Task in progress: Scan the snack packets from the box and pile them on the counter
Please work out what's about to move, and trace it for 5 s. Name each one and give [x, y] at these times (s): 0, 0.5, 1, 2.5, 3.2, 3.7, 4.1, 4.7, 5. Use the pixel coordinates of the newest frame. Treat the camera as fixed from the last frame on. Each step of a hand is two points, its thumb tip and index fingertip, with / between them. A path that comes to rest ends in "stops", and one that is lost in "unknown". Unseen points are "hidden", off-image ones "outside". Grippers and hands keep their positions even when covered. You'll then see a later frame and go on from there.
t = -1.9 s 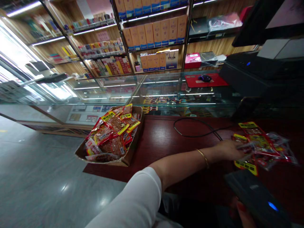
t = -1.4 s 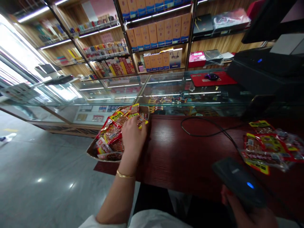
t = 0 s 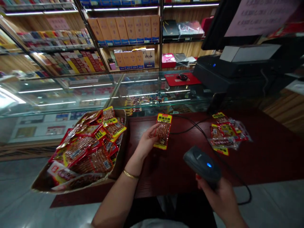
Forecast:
black handheld barcode scanner: [202, 166] [191, 163] [191, 164] [223, 168] [189, 172] [194, 170] [197, 167] [190, 173] [187, 174]
yellow-edged spicy strip packet: [162, 131] [157, 135] [163, 137] [215, 128] [212, 131] stops
yellow-edged spicy strip packet: [97, 162] [97, 162] [97, 162] [97, 162] [84, 167] [108, 150] [156, 137] [154, 143] [155, 141]
left hand: [161, 140]/[161, 125] [154, 134]/[161, 132] [158, 138]/[165, 136] [201, 133]/[202, 128] [108, 160]/[93, 160] [109, 145]/[112, 139] [157, 125]/[164, 128] [159, 138]/[160, 137] [158, 139]/[160, 136]
right hand: [198, 177]/[197, 178] [188, 176]/[188, 177] [188, 176]/[189, 177] [217, 179]/[217, 186] [186, 186]/[187, 186] [190, 183]/[191, 184] [193, 179]/[194, 183] [190, 185]/[189, 182] [188, 185]/[184, 178]

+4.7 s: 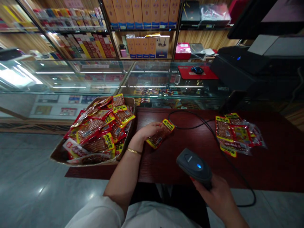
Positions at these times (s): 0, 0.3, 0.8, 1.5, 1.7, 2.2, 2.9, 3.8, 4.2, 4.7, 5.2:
black handheld barcode scanner: [194, 167] [191, 167] [193, 166] [231, 174] [214, 166] [198, 157] [200, 157] [193, 156] [192, 155] [189, 155] [190, 160]
yellow-edged spicy strip packet: [160, 134] [161, 132] [162, 130] [240, 138] stops
yellow-edged spicy strip packet: hidden hidden hidden hidden hidden hidden [93, 151] [157, 138] [163, 136] [161, 129] [164, 127]
left hand: [167, 130]/[168, 129] [166, 130]/[167, 127] [167, 126]/[167, 125] [222, 134]/[224, 131] [173, 134]/[177, 129] [107, 148]/[103, 134] [102, 150]/[98, 142] [161, 131]/[162, 125] [156, 144]/[150, 131] [158, 136]/[156, 131] [154, 126]/[158, 124]
right hand: [194, 177]/[192, 175] [192, 177]/[187, 170] [193, 176]/[189, 170] [221, 182]/[217, 186] [207, 174]/[204, 178] [190, 169]/[192, 171] [192, 168]/[192, 172] [189, 166]/[188, 166] [189, 167]/[188, 167] [187, 166]/[184, 164] [186, 172]/[186, 180]

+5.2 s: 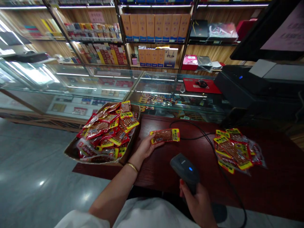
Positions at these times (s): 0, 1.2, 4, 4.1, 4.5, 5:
yellow-edged spicy strip packet: [165, 136] [214, 147] [211, 144] stops
left hand: [155, 134]/[159, 132] [202, 146]/[205, 144] [160, 142]/[160, 133] [160, 143]/[162, 135] [162, 141]/[164, 138] [162, 140]/[163, 138]

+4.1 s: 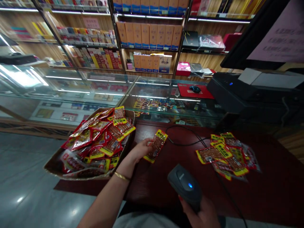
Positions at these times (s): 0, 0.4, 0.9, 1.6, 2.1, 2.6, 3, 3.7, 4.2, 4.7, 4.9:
black handheld barcode scanner: [185, 185] [183, 185] [184, 186] [188, 186] [191, 187] [200, 189] [197, 187] [198, 187] [195, 185] [184, 187] [184, 187]
yellow-edged spicy strip packet: [156, 146] [160, 149] [160, 149] [210, 151] stops
small red snack packet: hidden hidden hidden hidden [98, 136] [151, 149] [143, 154] [158, 154] [159, 148] [153, 151] [152, 150]
left hand: [157, 151]/[158, 143] [159, 149]/[161, 145] [158, 148]/[160, 146] [146, 133]/[150, 127] [106, 136]/[110, 131] [149, 143]/[150, 138] [145, 145]/[155, 144] [157, 156]/[155, 149] [155, 145]/[154, 142] [157, 147]/[155, 145] [155, 145]/[154, 144]

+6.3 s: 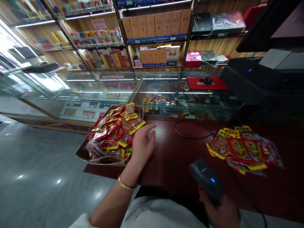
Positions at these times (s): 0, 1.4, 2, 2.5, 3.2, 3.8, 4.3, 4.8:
black handheld barcode scanner: [207, 179] [197, 175] [199, 174] [195, 175] [198, 175] [197, 176] [196, 175] [213, 180]
small red snack packet: hidden [118, 138] [161, 143] [159, 138] [160, 137] [161, 139] [161, 138] [200, 142]
left hand: [155, 133]/[157, 127] [121, 142]/[113, 126] [160, 142]/[158, 136] [160, 135]/[159, 132] [160, 135]/[158, 132] [161, 137]/[159, 134] [160, 137]/[160, 133] [198, 137]/[197, 135]
right hand: [201, 189]/[200, 192] [191, 185]/[192, 187] [193, 183]/[194, 185] [191, 185]/[191, 180] [193, 184]/[195, 188] [193, 187]/[194, 189] [193, 186]/[193, 185] [206, 187]/[204, 190]

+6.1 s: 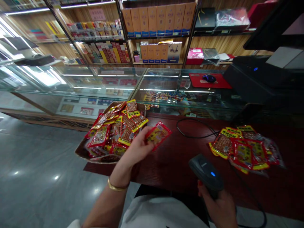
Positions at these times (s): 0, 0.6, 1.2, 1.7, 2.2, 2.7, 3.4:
black handheld barcode scanner: [207, 174] [200, 173] [198, 174] [206, 175] [217, 182] [199, 173] [200, 174]
small red snack packet: [158, 134] [168, 141] [166, 138] [181, 141] [238, 143] stops
left hand: [154, 143]/[157, 130] [168, 133]/[165, 132] [165, 131]/[161, 131] [179, 132]/[176, 130] [191, 136]/[194, 128] [131, 138]/[124, 127] [132, 142]/[124, 135]
right hand: [199, 182]/[198, 188] [196, 183]/[196, 184] [195, 183]/[193, 179] [203, 184]/[201, 184] [208, 189]/[207, 191] [193, 184]/[195, 186] [195, 183]/[197, 190]

